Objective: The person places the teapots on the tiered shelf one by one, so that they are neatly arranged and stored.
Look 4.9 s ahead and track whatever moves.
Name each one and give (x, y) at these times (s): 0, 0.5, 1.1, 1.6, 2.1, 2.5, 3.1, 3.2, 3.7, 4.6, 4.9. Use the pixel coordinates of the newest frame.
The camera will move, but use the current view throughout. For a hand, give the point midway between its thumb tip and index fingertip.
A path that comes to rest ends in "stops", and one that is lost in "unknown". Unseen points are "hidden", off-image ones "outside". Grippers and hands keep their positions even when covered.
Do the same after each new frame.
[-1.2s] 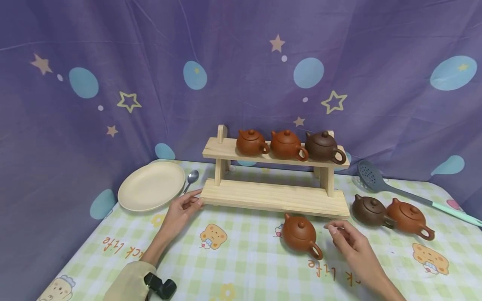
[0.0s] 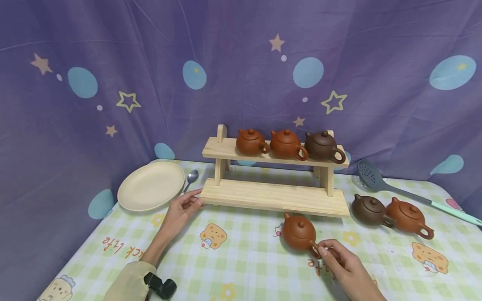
round reddish-brown clay teapot: (299, 233) (299, 233) (299, 233) (299, 233) (300, 233) (297, 235) (291, 234) (290, 233) (285, 221) (271, 208) (267, 204)
right hand: (311, 246) (307, 249) (306, 252) (306, 252) (308, 250) (307, 249) (304, 249) (304, 247) (298, 235) (283, 221) (278, 217)

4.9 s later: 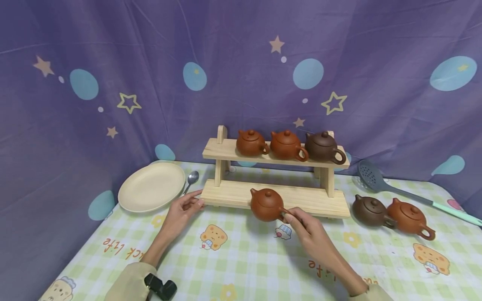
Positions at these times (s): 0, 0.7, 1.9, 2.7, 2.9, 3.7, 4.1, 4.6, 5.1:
round reddish-brown clay teapot: (267, 205) (259, 196) (250, 191) stops
right hand: (279, 218) (269, 209) (257, 203) (254, 203) (253, 203) (261, 202) (270, 205) (291, 210) (312, 214)

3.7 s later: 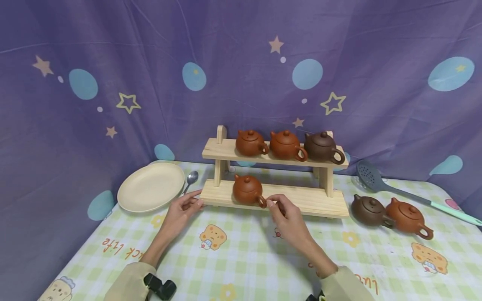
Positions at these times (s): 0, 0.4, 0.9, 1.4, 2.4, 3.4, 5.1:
right hand: (261, 201) (270, 205) (290, 210) (311, 214) (353, 219) (391, 222) (383, 222)

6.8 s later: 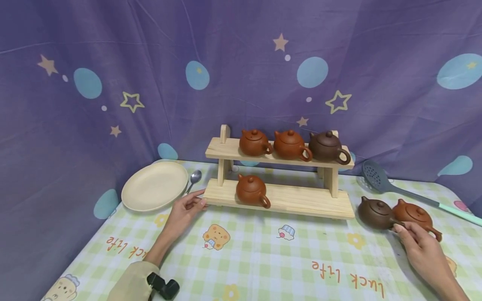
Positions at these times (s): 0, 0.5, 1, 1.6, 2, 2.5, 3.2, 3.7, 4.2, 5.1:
dark brown clay teapot: (376, 214) (378, 213) (376, 209) (373, 207) (366, 206) (357, 204) (341, 202) (331, 200) (323, 201) (306, 199)
right hand: (391, 227) (394, 227) (393, 225) (389, 221) (384, 220) (375, 217) (356, 214) (345, 211) (337, 211) (317, 208)

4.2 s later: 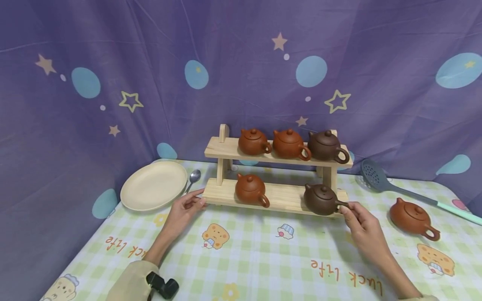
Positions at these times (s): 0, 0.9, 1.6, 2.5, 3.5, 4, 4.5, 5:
dark brown clay teapot: (322, 200) (305, 198) (294, 197) (286, 195) stops
right hand: (335, 210) (316, 207) (305, 207) (294, 207) (290, 206) (304, 204) (348, 206) (387, 214)

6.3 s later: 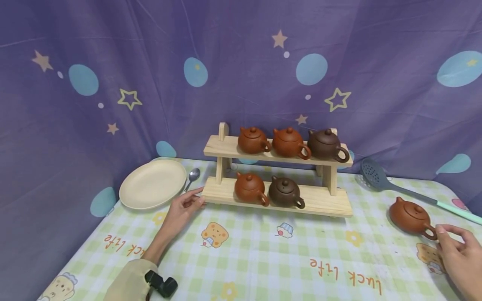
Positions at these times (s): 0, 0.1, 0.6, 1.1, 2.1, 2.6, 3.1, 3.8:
wide reddish-brown clay teapot: (410, 217) (410, 217) (410, 216) (410, 216) (410, 217) (408, 219) (407, 216) (401, 212)
right hand: (437, 226) (436, 226) (431, 229) (427, 230) (426, 231) (427, 231) (426, 228) (418, 225)

